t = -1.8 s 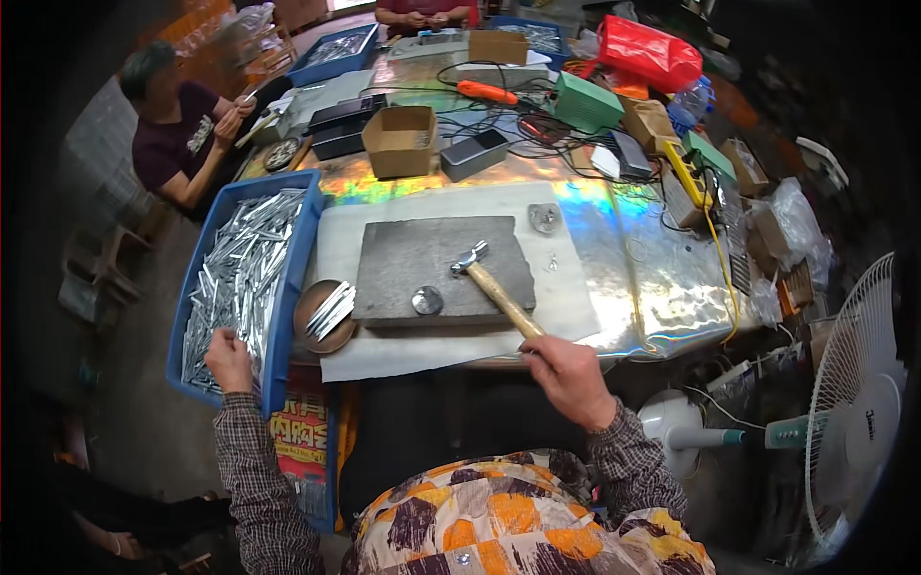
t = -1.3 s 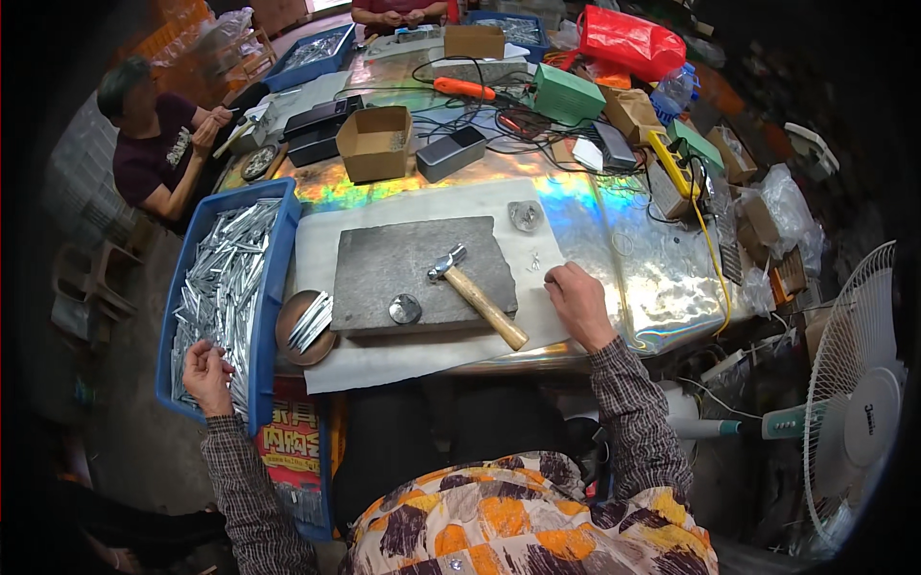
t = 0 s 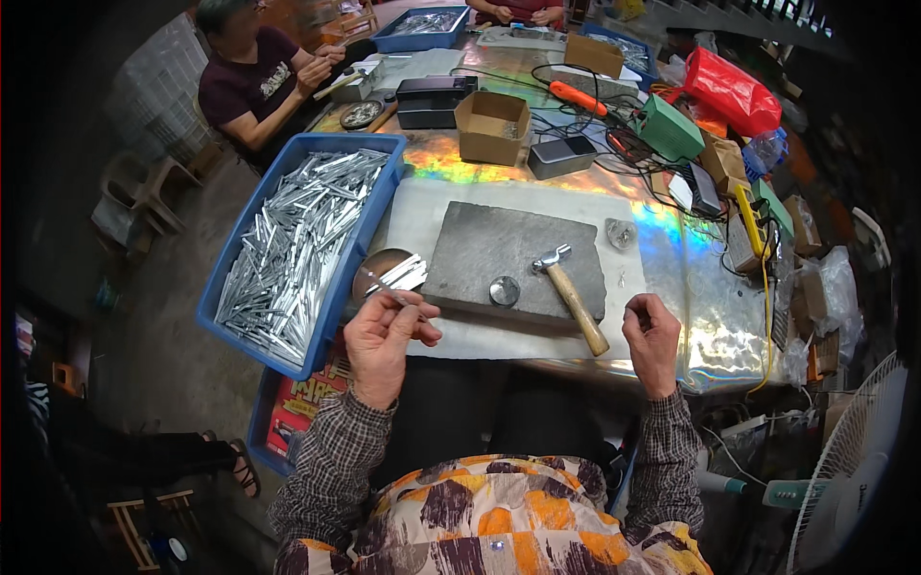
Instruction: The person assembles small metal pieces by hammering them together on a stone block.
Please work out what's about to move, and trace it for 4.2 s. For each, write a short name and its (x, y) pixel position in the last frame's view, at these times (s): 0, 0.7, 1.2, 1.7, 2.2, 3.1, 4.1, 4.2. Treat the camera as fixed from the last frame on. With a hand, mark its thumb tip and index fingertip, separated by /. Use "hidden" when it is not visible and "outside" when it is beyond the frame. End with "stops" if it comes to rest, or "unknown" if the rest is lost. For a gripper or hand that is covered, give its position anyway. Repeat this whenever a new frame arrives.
slim silver metal piece: (394, 295) (460, 335) (463, 339) (465, 337) (461, 338) (472, 272) (502, 278) (503, 280)
left hand: (410, 306)/(415, 299) (469, 349)/(474, 335) (471, 354)/(474, 340) (479, 353)/(480, 340) (473, 353)/(474, 341) (482, 283)/(484, 276) (499, 286)/(498, 277) (497, 288)/(496, 276)
right hand: (628, 314)/(630, 308) (507, 380)/(502, 366) (503, 378)/(508, 362) (506, 373)/(507, 365) (501, 372)/(507, 368) (520, 349)/(526, 345) (527, 313)/(531, 296) (512, 284)/(514, 262)

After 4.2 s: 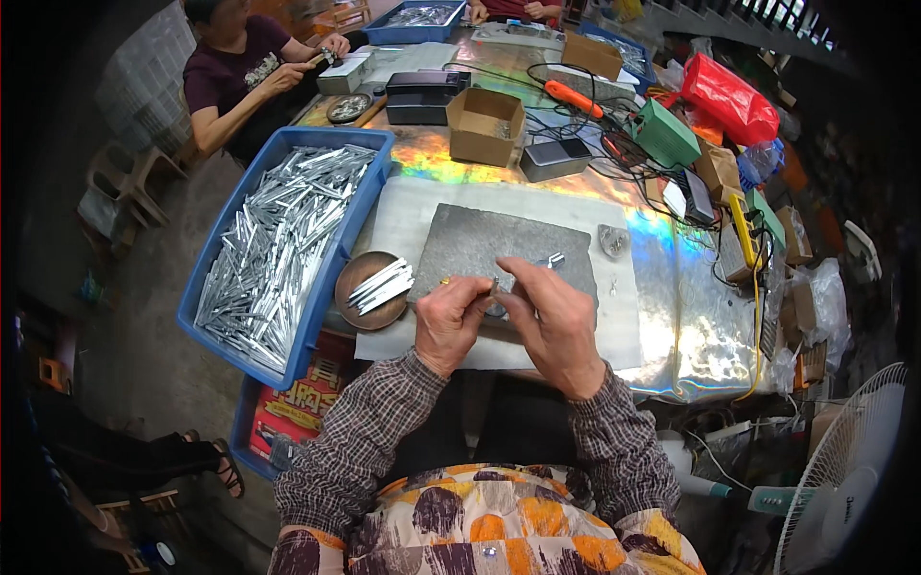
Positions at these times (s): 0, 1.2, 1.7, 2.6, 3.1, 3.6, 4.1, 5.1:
wooden-handled ball-peen hammer: (553, 262) (562, 302) (557, 322) (616, 333) (576, 316) (574, 295) (569, 305) (569, 305)
slim silver metal piece: (494, 287) (499, 311) (500, 311) (503, 308) (475, 288) (429, 299) (480, 362) (486, 383)
left hand: (488, 296)/(486, 283) (487, 295)/(489, 288) (491, 295)/(490, 287) (490, 293)/(492, 286) (473, 274)/(477, 269) (438, 287)/(443, 288) (476, 355)/(480, 343) (475, 390)/(481, 373)
right hand: (505, 296)/(508, 273) (581, 337)/(588, 307) (576, 359)/(582, 337) (589, 373)/(599, 349) (586, 352)/(593, 331) (583, 332)/(594, 303) (489, 384)/(491, 353) (503, 369)/(498, 377)

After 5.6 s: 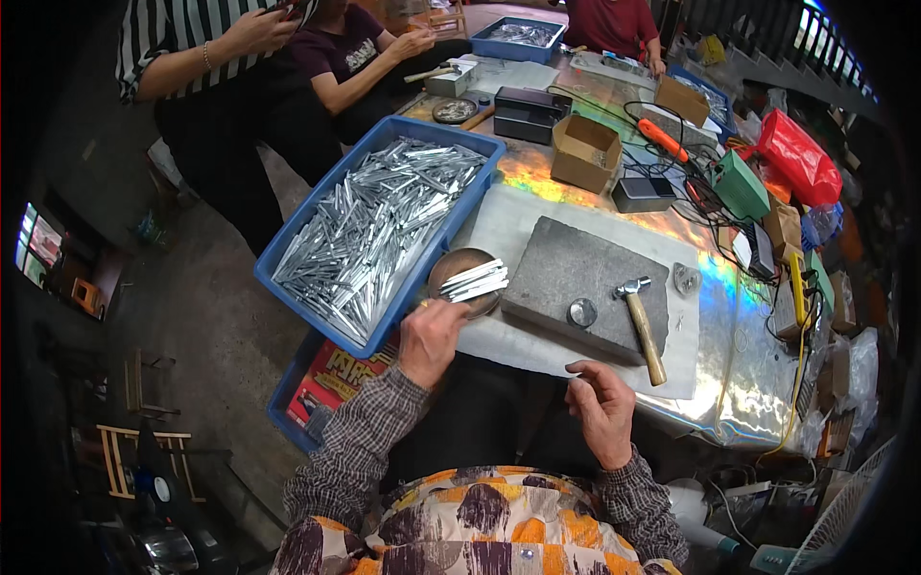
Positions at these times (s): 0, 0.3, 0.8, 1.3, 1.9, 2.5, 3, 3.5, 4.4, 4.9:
slim silver metal piece: (463, 300) (479, 288) hidden hidden hidden hidden hidden hidden hidden hidden
slim silver metal piece: hidden hidden hidden hidden hidden hidden (346, 272) (471, 271) (530, 278) (552, 312)
left hand: (461, 319)/(463, 309) (461, 293)/(462, 291) (436, 292)/(444, 285) (374, 295)/(360, 294) (376, 294)/(358, 291) (358, 297)/(351, 299) (350, 269)/(352, 262) (473, 268)/(476, 254) (532, 292)/(536, 284) (560, 322)/(562, 316)
right hand: (575, 380)/(569, 369) (572, 392)/(567, 384) (576, 393)/(570, 388) (567, 395)/(564, 390) (564, 403)/(563, 395) (668, 363)/(670, 356) (677, 326)/(679, 323) (676, 319)/(676, 320) (688, 335)/(687, 323) (676, 359)/(673, 355)

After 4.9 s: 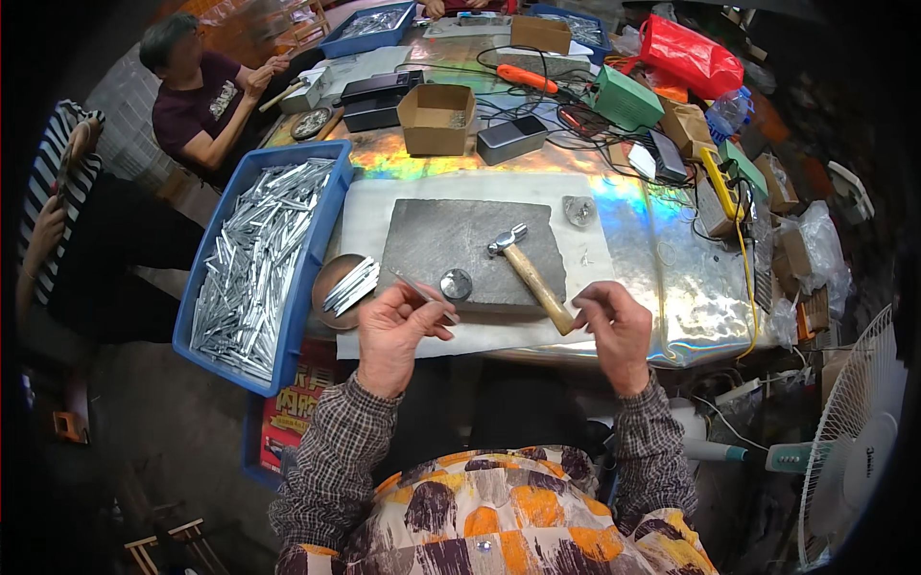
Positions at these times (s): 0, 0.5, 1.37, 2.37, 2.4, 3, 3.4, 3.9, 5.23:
slim silver metal piece: (424, 295) (447, 328) (441, 325) (436, 317) (433, 314) (433, 260) (443, 262) (475, 266) (474, 286)
left hand: (436, 303)/(437, 296) (447, 330)/(453, 321) (447, 328)/(447, 320) (440, 318)/(443, 313) (437, 315)/(440, 310) (447, 269)/(446, 272) (451, 271)/(450, 271) (474, 274)/(465, 262) (468, 279)/(467, 263)
right hand: (587, 298)/(582, 296) (492, 353)/(491, 348) (490, 345)/(492, 347) (479, 340)/(487, 341) (479, 338)/(488, 338) (517, 331)/(525, 332) (517, 331)/(526, 330) (501, 288)/(501, 260) (483, 303)/(479, 292)

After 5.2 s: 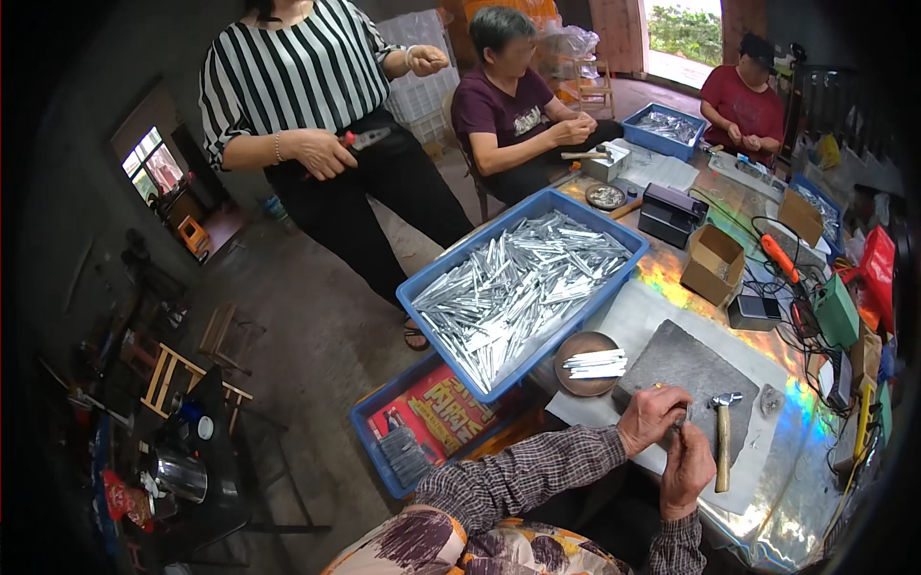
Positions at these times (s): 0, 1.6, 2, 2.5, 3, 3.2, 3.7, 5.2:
right hand: (680, 435)/(686, 426) (680, 440)/(687, 425) (681, 438)/(687, 422) (676, 441)/(683, 428) (663, 443)/(677, 426) (691, 456)/(714, 432) (721, 466)/(737, 449) (710, 475)/(729, 448)

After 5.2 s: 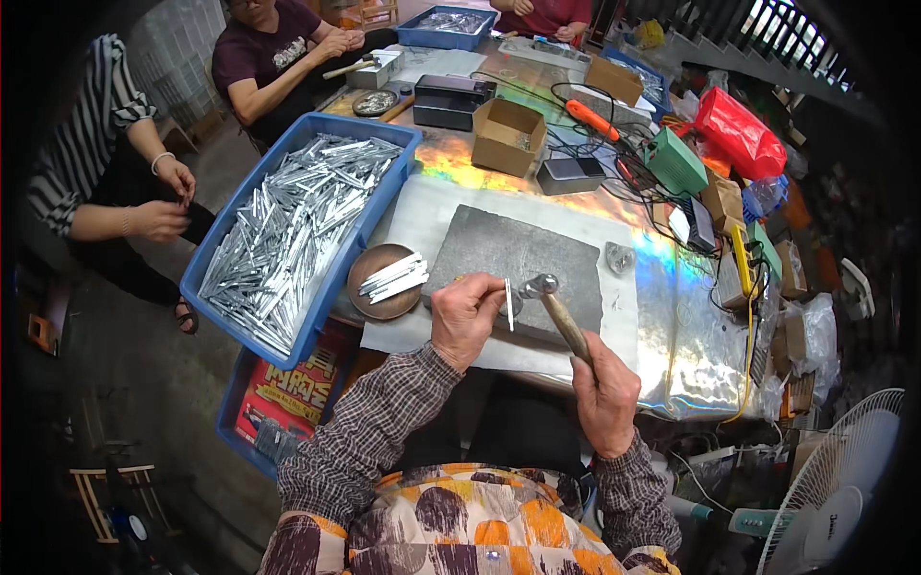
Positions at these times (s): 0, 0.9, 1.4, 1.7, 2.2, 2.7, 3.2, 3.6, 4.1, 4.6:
wooden-handled ball-peen hammer: (567, 325) (576, 301) (579, 309) stops
slim silver metal piece: (509, 305) (453, 300) (503, 355) (505, 350) (517, 367) (402, 314) (405, 284) hidden hidden hidden
left hand: (501, 292)/(500, 285) (469, 291)/(469, 293) (505, 351)/(505, 336) (504, 358)/(506, 335) (501, 373)/(506, 355) (413, 322)/(413, 309) (385, 288)/(386, 285) (337, 288)/(343, 282) (266, 280)/(266, 281) (265, 272)/(267, 268)
right hand: (577, 358)/(586, 325) (579, 337)/(590, 308) (506, 372)/(502, 345) (506, 369)/(504, 355) (520, 365)/(516, 364) (521, 367)/(520, 348) (516, 379)/(515, 369) (527, 378)/(524, 371) (520, 380)/(518, 373) (527, 380)/(527, 372)

